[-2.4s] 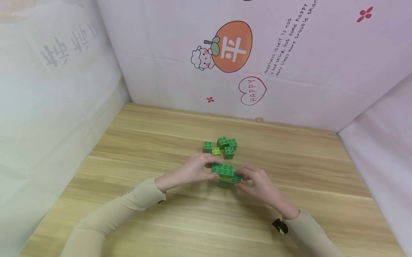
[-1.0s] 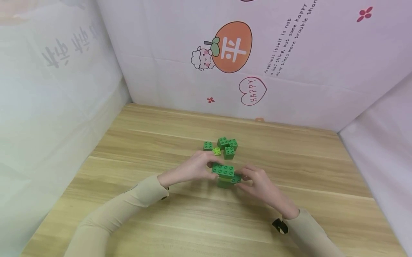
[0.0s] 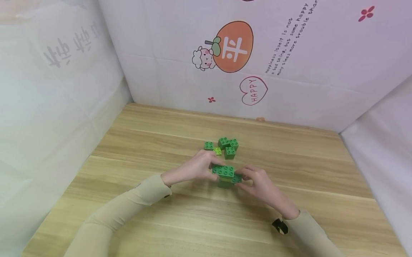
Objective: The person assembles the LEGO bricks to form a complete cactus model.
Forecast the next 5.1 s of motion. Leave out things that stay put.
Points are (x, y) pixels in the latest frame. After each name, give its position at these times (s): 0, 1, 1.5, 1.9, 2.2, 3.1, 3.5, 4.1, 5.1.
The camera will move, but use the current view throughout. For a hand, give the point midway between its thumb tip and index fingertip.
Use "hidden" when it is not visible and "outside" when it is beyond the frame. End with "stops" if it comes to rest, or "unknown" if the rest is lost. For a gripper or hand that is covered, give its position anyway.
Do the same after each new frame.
left hand: (226, 172) (226, 172) (226, 170) (227, 171) (223, 166) (214, 153) (212, 149) stops

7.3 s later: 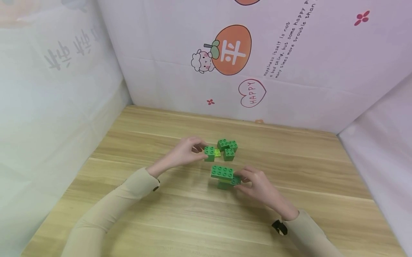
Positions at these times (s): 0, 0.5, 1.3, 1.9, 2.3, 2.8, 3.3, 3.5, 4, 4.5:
square green four-stud brick: (210, 153) (212, 153) (214, 160) (212, 164) stops
left hand: (212, 153) (214, 153) (216, 160) (214, 163) (214, 164) (215, 165) (216, 167) stops

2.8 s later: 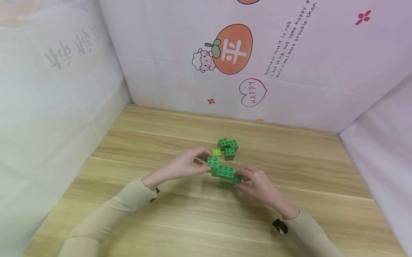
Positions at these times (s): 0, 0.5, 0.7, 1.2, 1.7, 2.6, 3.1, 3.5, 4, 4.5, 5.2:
left hand: (216, 164) (217, 166) (217, 166) (218, 166) (218, 167) (217, 166) (218, 166) (219, 165) (218, 166) (218, 169) (224, 173)

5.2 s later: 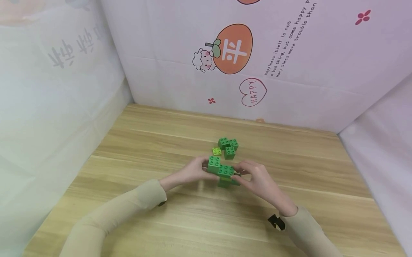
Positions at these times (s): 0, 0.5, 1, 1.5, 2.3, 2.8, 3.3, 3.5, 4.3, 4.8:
green and lime brick cactus base: (229, 182) (228, 182) (228, 182) (224, 181) (220, 180) (218, 179) stops
long green eight-stud brick: (223, 171) (223, 171) (223, 171) (218, 170) (213, 169) (211, 168) stops
square green four-stud brick: (214, 164) (214, 164) (213, 164) (208, 164) (203, 163) (200, 163) stops
left hand: (224, 172) (226, 173) (227, 174) (222, 172) (217, 172) (214, 172) stops
right hand: (235, 174) (235, 174) (236, 174) (240, 168) (240, 163) (234, 159) (227, 152) (225, 149) (218, 150) (218, 152)

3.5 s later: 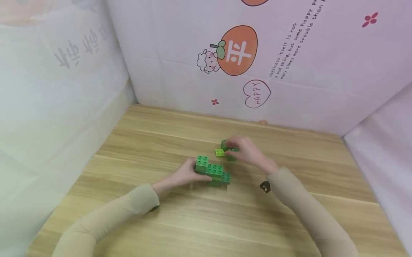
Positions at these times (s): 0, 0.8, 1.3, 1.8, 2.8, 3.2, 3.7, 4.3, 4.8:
small lime green brick: (220, 153) (218, 152) (217, 152) (217, 153) (222, 150) (226, 154) (233, 160) (237, 166) (237, 170)
right hand: (228, 150) (221, 151) (221, 154) (221, 154) (226, 151) (231, 155) (237, 162) (239, 168) (238, 172)

